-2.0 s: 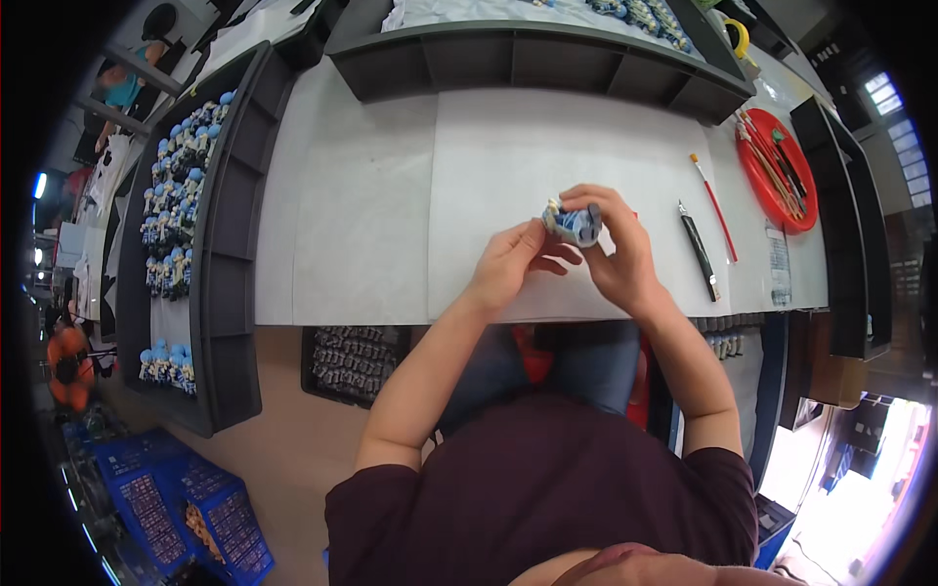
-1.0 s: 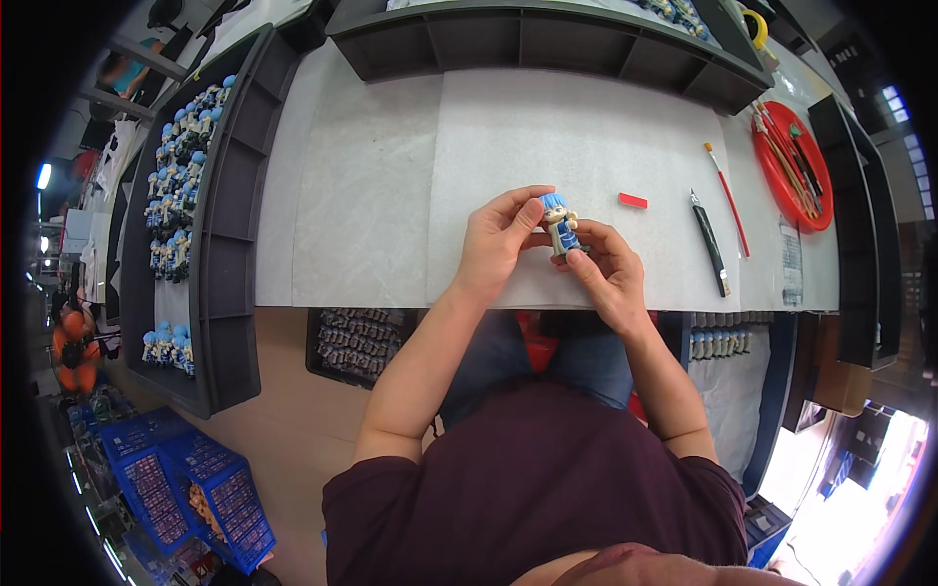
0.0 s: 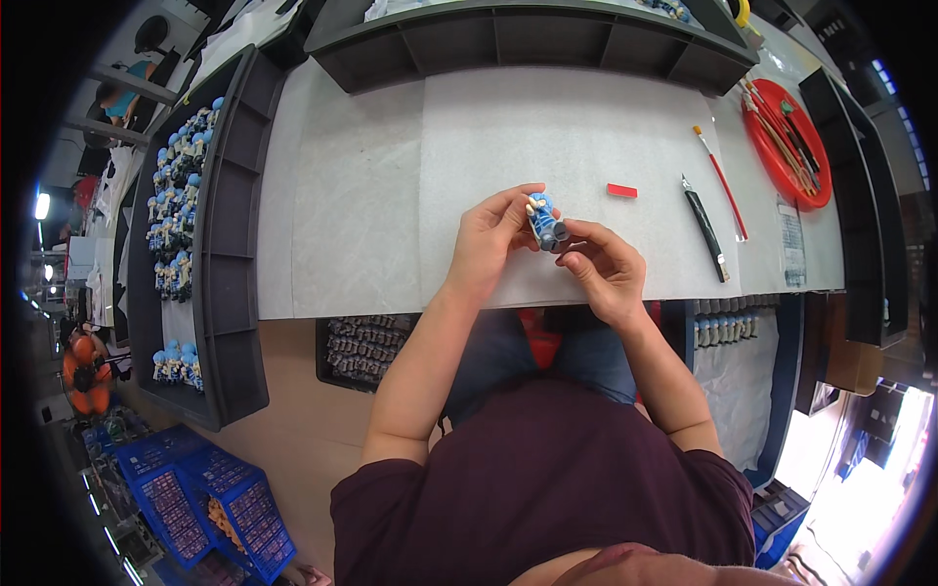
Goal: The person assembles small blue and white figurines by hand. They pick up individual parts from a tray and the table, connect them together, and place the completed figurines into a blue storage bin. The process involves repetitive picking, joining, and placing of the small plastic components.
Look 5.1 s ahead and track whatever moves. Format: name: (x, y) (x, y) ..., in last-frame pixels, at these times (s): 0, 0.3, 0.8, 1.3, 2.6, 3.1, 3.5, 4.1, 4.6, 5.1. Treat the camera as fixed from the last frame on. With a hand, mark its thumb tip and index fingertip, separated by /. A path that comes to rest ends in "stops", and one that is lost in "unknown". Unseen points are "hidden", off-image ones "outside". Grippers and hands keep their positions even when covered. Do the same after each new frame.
blue-haired figurine: (545, 221) (516, 218) (539, 222) (550, 227) (573, 239) (777, 330) (751, 323) hidden hidden hidden
left hand: (523, 197)/(542, 189) (507, 206)/(527, 180) (514, 198)/(533, 183) (522, 207)/(540, 192) (528, 256)/(533, 216) (521, 246)/(530, 216) (523, 244)/(531, 217) (556, 253)/(567, 237) (552, 190)/(567, 173) outside
right hand: (563, 259)/(563, 223) (556, 272)/(552, 220) (553, 266)/(556, 219) (559, 260)/(565, 216) (600, 260)/(599, 225) (773, 335)/(780, 335) (753, 327)/(757, 325) (817, 271)/(831, 267) (703, 107)/(698, 78) outside

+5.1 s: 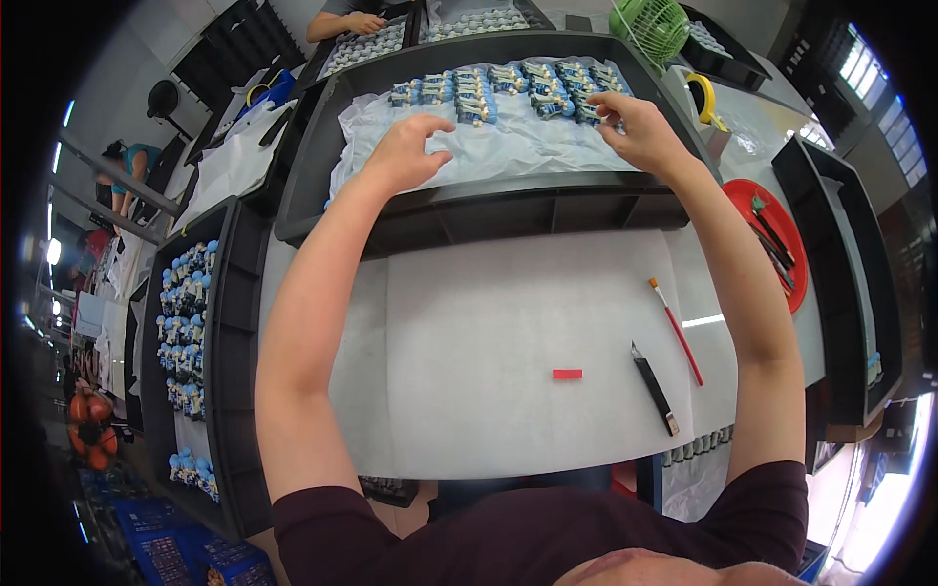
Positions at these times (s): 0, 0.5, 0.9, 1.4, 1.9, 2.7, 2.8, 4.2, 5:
bunch of blue-haired figurines: (473, 105) (473, 105) (478, 111) (487, 199) (499, 333) (486, 323) stops
bunch of blue-haired figurines: (550, 98) (550, 98) (547, 105) (569, 91) (567, 289) stops
blue-haired figurine: hidden (635, 181) (635, 181) (635, 181) (635, 181) (638, 189) (636, 173) (630, 295) (630, 295)
blue-haired figurine: hidden (577, 190) (577, 190) (577, 190) (577, 190) (585, 211) (584, 210) (574, 281) (574, 281)
bunch of blue-haired figurines: hidden hidden hidden hidden (591, 106) (591, 106) (591, 106) (596, 125) (575, 112)
left hand: (446, 156)/(451, 129) (470, 132)/(490, 94) (467, 136)/(492, 100) (473, 100)/(473, 62) (478, 362)/(510, 320) (573, 212)/(576, 203) (571, 208)/(574, 199) (595, 142)/(594, 101) (574, 137)/(570, 80)
right hand: (606, 127)/(592, 102) (557, 121)/(532, 81) (562, 129)/(526, 99) (549, 89)/(539, 66) (574, 334)/(552, 312) (647, 194)/(636, 175) (649, 185)/(637, 164) (623, 145)/(603, 100) (627, 140)/(606, 109)

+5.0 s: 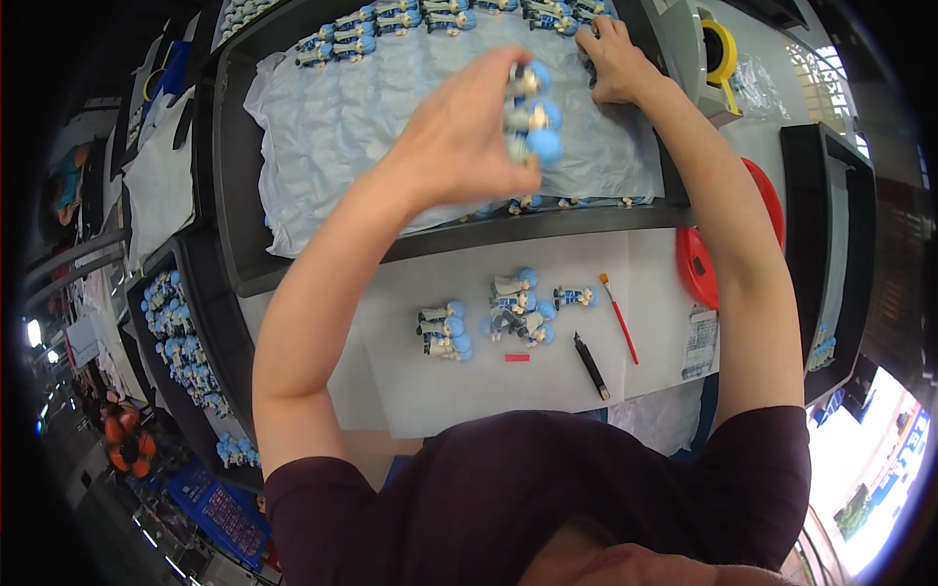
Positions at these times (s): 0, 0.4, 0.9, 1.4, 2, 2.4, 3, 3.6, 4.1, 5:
bunch of blue-haired figurines: (531, 114) (478, 336) (476, 326) (475, 318) (475, 318) (475, 318) (475, 318) hidden hidden hidden
bunch of blue-haired figurines: (594, 66) (605, 53) (555, 275) (546, 299) (546, 299) (546, 299) hidden hidden hidden hidden
bunch of blue-haired figurines: (550, 15) (550, 15) (550, 15) (550, 15) (550, 15) (555, 15) (550, 17) (378, 340) (407, 321) (396, 317)
bunch of blue-haired figurines: (589, 9) (589, 9) (589, 9) (589, 9) (589, 9) (581, 3) (600, 16) (500, 319) hidden hidden
bunch of blue-haired figurines: hidden hidden hidden hidden (373, 28) (373, 28) (373, 28) (373, 28) (373, 28) (405, 18)
left hand: (525, 164)/(528, 66) (473, 357)/(487, 307) (476, 357)/(485, 300) (460, 213)/(459, 183) (528, 49)/(528, 7) (540, 36)/outside (539, 32)/outside (384, 372)/(374, 305) (403, 356)/(414, 295) (404, 37)/outside
right hand: (606, 82)/(583, 43) (610, 68)/(602, 39) (561, 316)/(544, 297) (558, 334)/(539, 308) (600, 20)/outside (592, 31)/outside (602, 45)/(603, 10) (500, 354)/(487, 336) (466, 360)/(435, 341) (491, 15)/outside

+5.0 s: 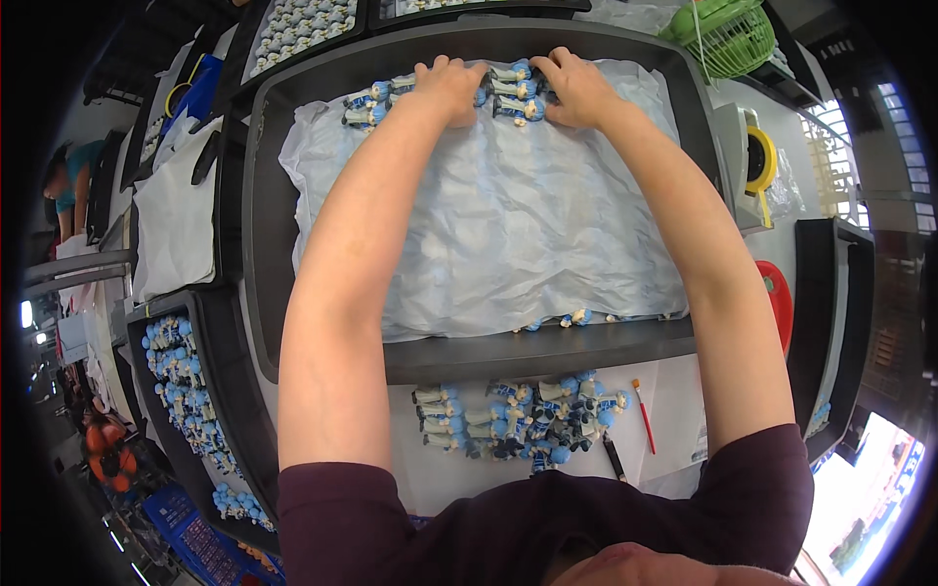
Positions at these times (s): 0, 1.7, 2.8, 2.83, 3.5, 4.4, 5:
white tissue paper sheet: (491, 212) (491, 212) (491, 212) (491, 212) (491, 212) (485, 212) (850, 249)
bunch of blue-haired figurines: (531, 91) (558, 408) (540, 426) (540, 426) (540, 426) (540, 426) hidden
bunch of blue-haired figurines: (462, 88) hidden (478, 421) (476, 420) (463, 433) hidden hidden
bunch of blue-haired figurines: (365, 107) (365, 107) (365, 107) (365, 107) (378, 110) (460, 439) (446, 414)
left hand: (461, 111)/(479, 68) (423, 131)/(429, 85) (459, 464)/(488, 424) (458, 468)/(488, 423) (364, 122)/(394, 81) (448, 463)/(465, 425) (443, 444)/(452, 406)
right hand: (552, 102)/(534, 61) (563, 452)/(541, 441) (501, 395)/(482, 348) (492, 337)/(475, 291) (610, 184)/(661, 145) (499, 144)/(483, 95) (889, 330)/(896, 319)

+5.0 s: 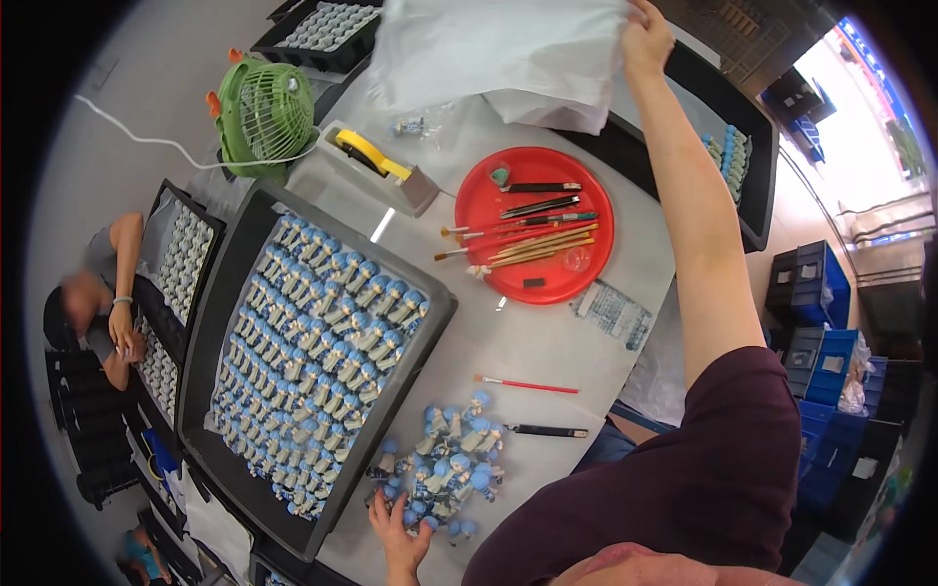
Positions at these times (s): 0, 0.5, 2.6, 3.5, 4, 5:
blue-haired figurine: hidden hidden (464, 542) (499, 542) (500, 534) (502, 531)
white tissue paper sheet: (498, 51) (638, 85) hidden hidden hidden hidden
left hand: (425, 525)/(405, 499) (424, 530)/(394, 503) (441, 557)/(434, 555) (489, 543)/(481, 532) (482, 538)/(478, 524) (477, 530)/(481, 516)
right hand: (631, 17)/outside (666, 145)/(663, 137) unknown

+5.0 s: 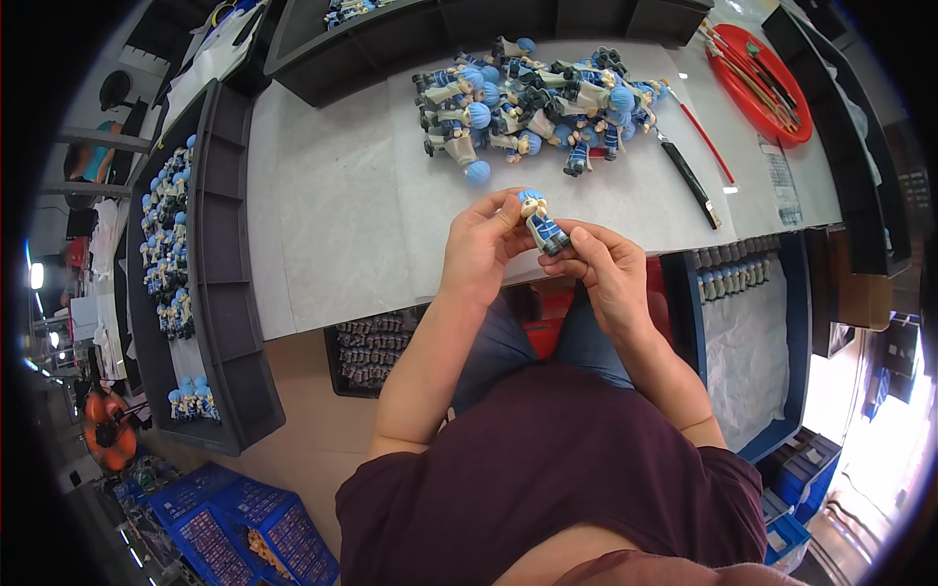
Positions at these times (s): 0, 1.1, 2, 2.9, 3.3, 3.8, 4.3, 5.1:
blue-haired figurine: (541, 224) (547, 225) (554, 220) (564, 220) (571, 231) (580, 228) (579, 233) (787, 284)
left hand: (511, 193)/(528, 193) (525, 201)/(532, 192) (535, 218)/(534, 182) (542, 224)/(544, 178) (543, 217)/(555, 194) (553, 206)/(566, 193) (549, 207)/(564, 199) (556, 214)/(556, 204)
right hand: (577, 228)/(553, 223) (580, 231)/(559, 222) (565, 250)/(592, 201) (569, 253)/(599, 206) (597, 234)/(588, 218) (626, 214)/(580, 230) (621, 226)/(589, 230) (785, 285)/(786, 288)

